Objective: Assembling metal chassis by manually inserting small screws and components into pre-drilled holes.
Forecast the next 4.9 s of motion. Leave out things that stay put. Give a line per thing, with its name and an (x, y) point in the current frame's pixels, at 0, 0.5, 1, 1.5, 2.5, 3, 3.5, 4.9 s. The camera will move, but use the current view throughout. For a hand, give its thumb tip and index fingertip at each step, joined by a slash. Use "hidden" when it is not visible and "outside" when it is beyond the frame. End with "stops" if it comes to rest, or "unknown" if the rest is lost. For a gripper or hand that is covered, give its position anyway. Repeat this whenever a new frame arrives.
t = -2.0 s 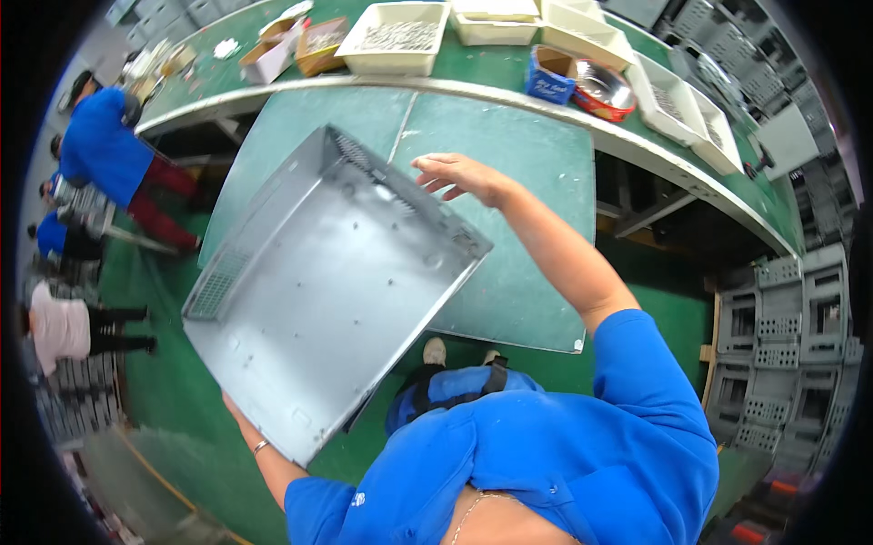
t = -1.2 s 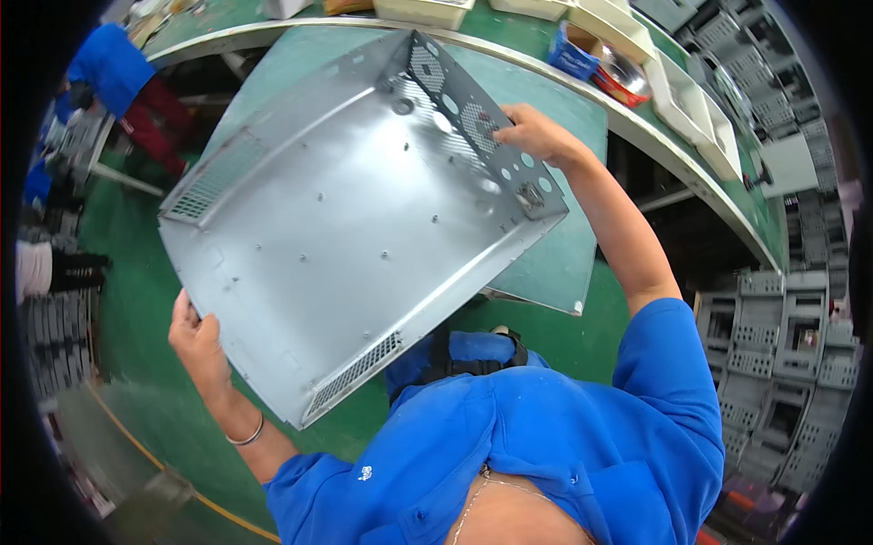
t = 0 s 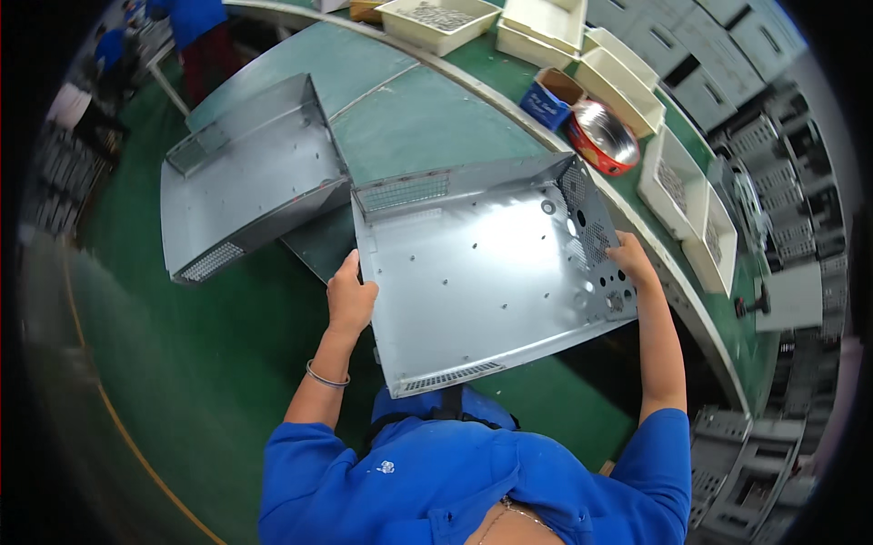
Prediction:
grey metal chassis: (488, 275) (486, 227) (490, 216) (479, 223) (487, 230) (484, 231) (479, 225) (479, 225)
grey metal chassis: (252, 177) (252, 177) (252, 177) (237, 203) (279, 170) (302, 166) (308, 180) (308, 180)
left hand: (367, 280)/(362, 249) (408, 268)/(384, 244) (418, 274)/(393, 259) (297, 246)/(274, 236) (362, 142)/(357, 156) (386, 137)/(376, 151) (476, 170)/(471, 159) (513, 159)/(526, 149)
right hand: (607, 254)/(600, 241) (579, 174)/(569, 167) (566, 159)/(556, 149) (561, 163)/(550, 153) (568, 167)/(558, 156) (565, 166)/(556, 157) (568, 110)/(562, 109) (544, 91)/(548, 97)

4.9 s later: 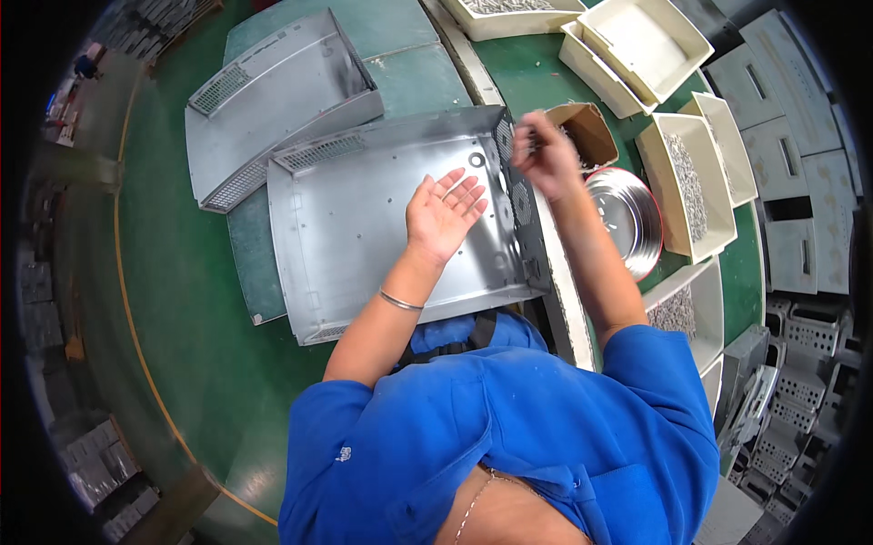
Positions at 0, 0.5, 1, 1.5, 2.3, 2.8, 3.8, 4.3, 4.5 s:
handful of small metal screws: (529, 142) (404, 223) (392, 237) (388, 237) (388, 257) stops
left hand: (430, 178)/(462, 174) (388, 203)/(407, 192) (378, 219)/(393, 212) (369, 218)/(399, 203) (381, 233)/(396, 230) (382, 238)/(392, 232) (380, 237)/(390, 228) (376, 231)/(388, 231) (377, 229)/(389, 230)
right hand: (529, 119)/(529, 127) (412, 225)/(391, 220) (402, 220)/(390, 205) (400, 230)/(401, 220) (482, 138)/(485, 139) (497, 143)/(496, 135) (491, 138)/(494, 137) (480, 136)/(495, 139) (495, 135)/(500, 137)

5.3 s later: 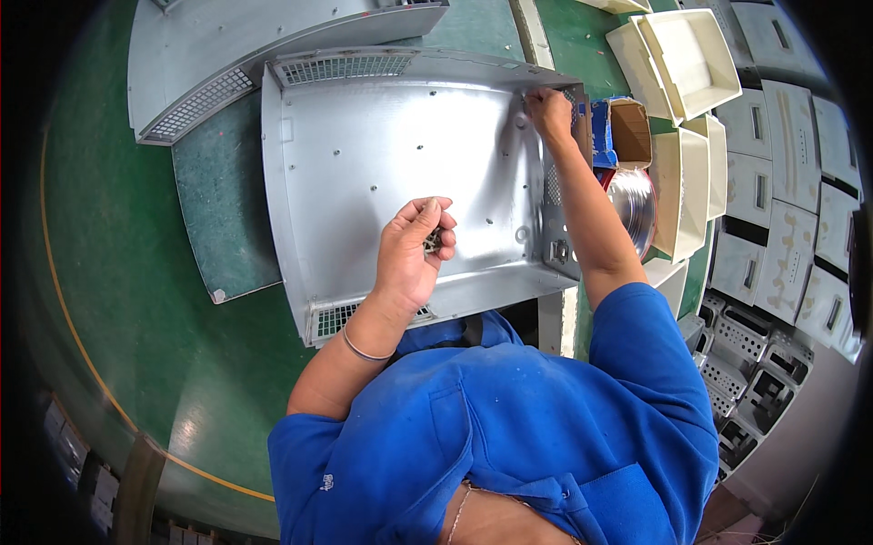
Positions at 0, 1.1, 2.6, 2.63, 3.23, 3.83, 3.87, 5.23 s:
handful of small metal screws: (432, 241) (372, 250) (343, 288) (342, 287) (342, 289) (339, 288) (339, 289) (280, 267)
small metal screw: hidden (366, 219) (325, 58) (324, 57) (323, 58) (327, 58) (328, 57) (320, 58)
left hand: (433, 203)/(445, 204) (356, 207)/(376, 211) (346, 246)/(354, 259) (346, 246)/(355, 259) (345, 247)/(355, 258) (344, 250)/(353, 253) (344, 250)/(353, 252) (241, 219)/(280, 238)
right hand: (527, 98)/(530, 95) (377, 218)/(377, 210) (336, 61)/(328, 58) (337, 62)/(328, 59) (333, 62)/(323, 58) (342, 56)/(328, 59) (342, 55)/(329, 60) (272, 236)/(274, 233)

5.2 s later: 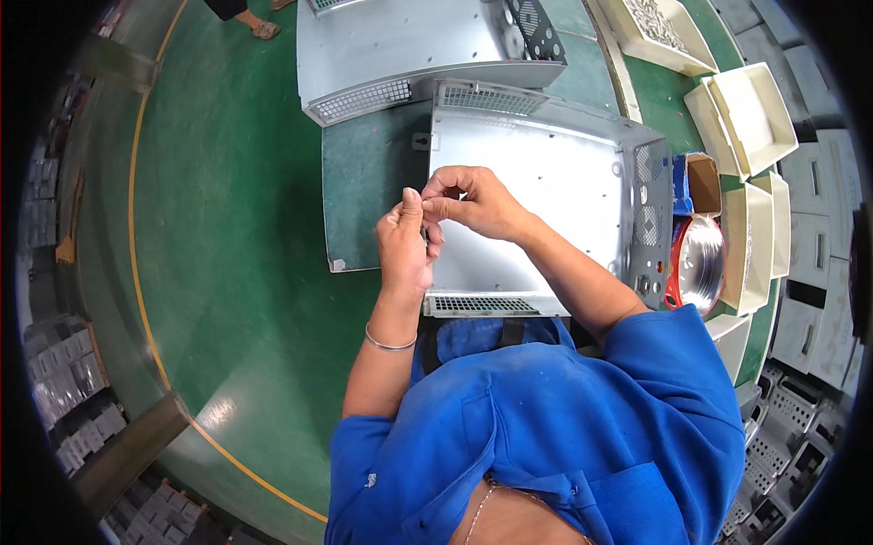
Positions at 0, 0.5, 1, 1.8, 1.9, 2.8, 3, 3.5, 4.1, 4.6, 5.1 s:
handful of small metal screws: (426, 234) (419, 262) (429, 266) (413, 261) (410, 264) (435, 283) (439, 284) (445, 283) (441, 277) (434, 273) (460, 252)
small metal screw: (421, 203) (432, 134) stops
left hand: (405, 187)/(431, 212) (410, 237)/(440, 228) (425, 233)/(438, 232) (411, 227)/(424, 201) (409, 227)/(421, 200) (431, 259)/(452, 246) (436, 253)/(453, 243) (438, 246)/(453, 258) (433, 247)/(451, 245) (426, 244)/(450, 234) (448, 218)/(463, 204)
right hand: (428, 207)/(429, 206) (438, 131)/(437, 135) (438, 132)/(435, 142) (433, 126)/(437, 147) (438, 151)/(442, 170) (445, 116)/(445, 113) (444, 115)/(445, 113) (437, 118)/(440, 115) (440, 123)/(440, 114) (443, 125)/(447, 119) (468, 228)/(462, 212)

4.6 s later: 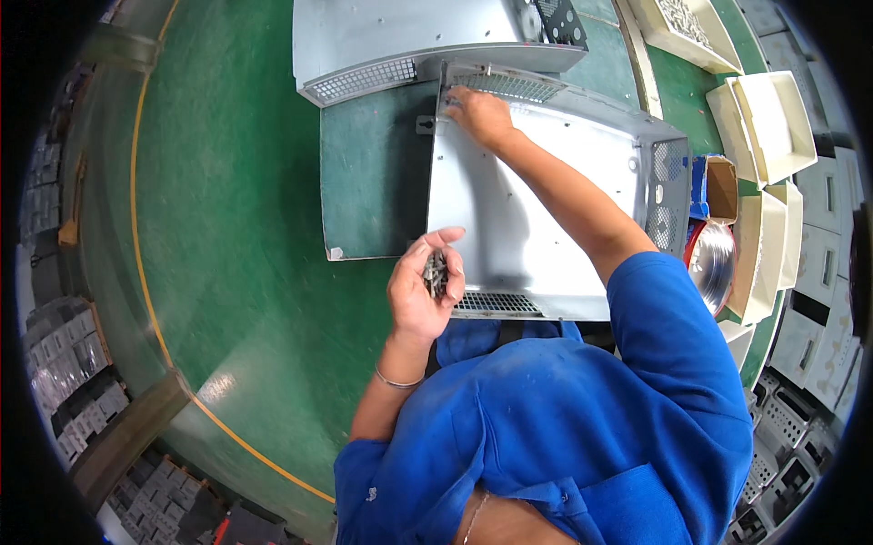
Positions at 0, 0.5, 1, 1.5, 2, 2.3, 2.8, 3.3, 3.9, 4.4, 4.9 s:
handful of small metal screws: (435, 274) (464, 250) (468, 267) (468, 278) (470, 278) (468, 269) (492, 248) (531, 257) (516, 255) stops
small metal screw: hidden hidden (534, 144) (570, 123) stops
small metal screw: hidden hidden hidden hidden hidden hidden hidden (577, 198) (621, 188) stops
left hand: (427, 243)/(453, 231) (451, 216)/(468, 199) (466, 232)/(483, 233) (471, 242)/(484, 240) (470, 239)/(482, 244) (468, 239)/(483, 239) (488, 217)/(501, 207) (542, 222)/(552, 220) (523, 224)/(535, 223) stops
right hand: (450, 108)/(454, 103) (472, 226)/(466, 207) (539, 150)/(535, 144) (574, 121)/(572, 117) (574, 121)/(570, 117) (566, 119)/(569, 120) (518, 190)/(513, 195) (582, 194)/(579, 196) (626, 191)/(624, 185) stops

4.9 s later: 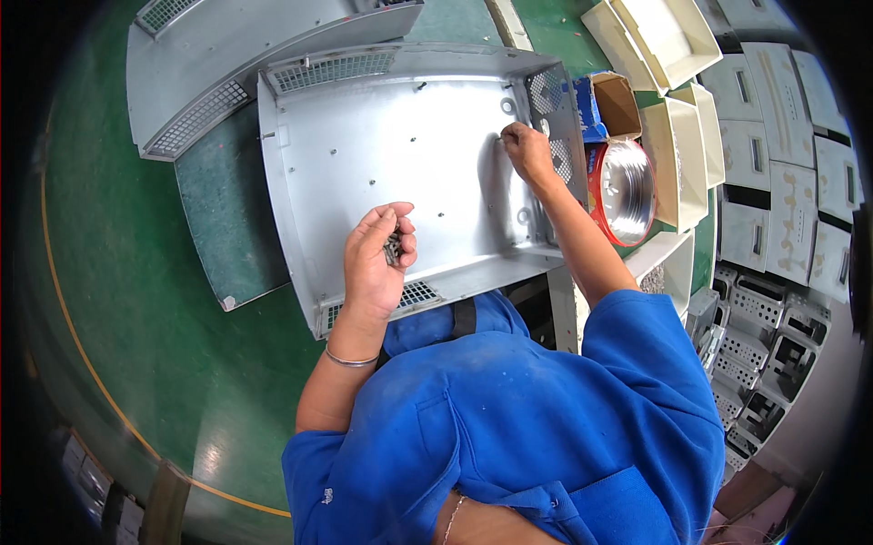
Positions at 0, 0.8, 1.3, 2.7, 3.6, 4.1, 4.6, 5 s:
handful of small metal screws: (394, 247) (401, 245) (413, 256) (416, 262) (411, 262) (411, 261) (407, 250) (408, 252)
left hand: (390, 211)/(405, 208) (397, 213)/(410, 199) (413, 220)/(421, 206) (424, 228)/(434, 224) (420, 229)/(428, 224) (419, 227)/(427, 222) (410, 222)/(425, 210) (408, 217)/(423, 203)
right hand: (507, 135)/(504, 134) (460, 164)/(459, 164) (424, 234)/(426, 223) (533, 173)/(529, 169) (536, 69)/(535, 64) (540, 64)/(534, 60) (534, 61)/(531, 61) (536, 57)/(525, 61)

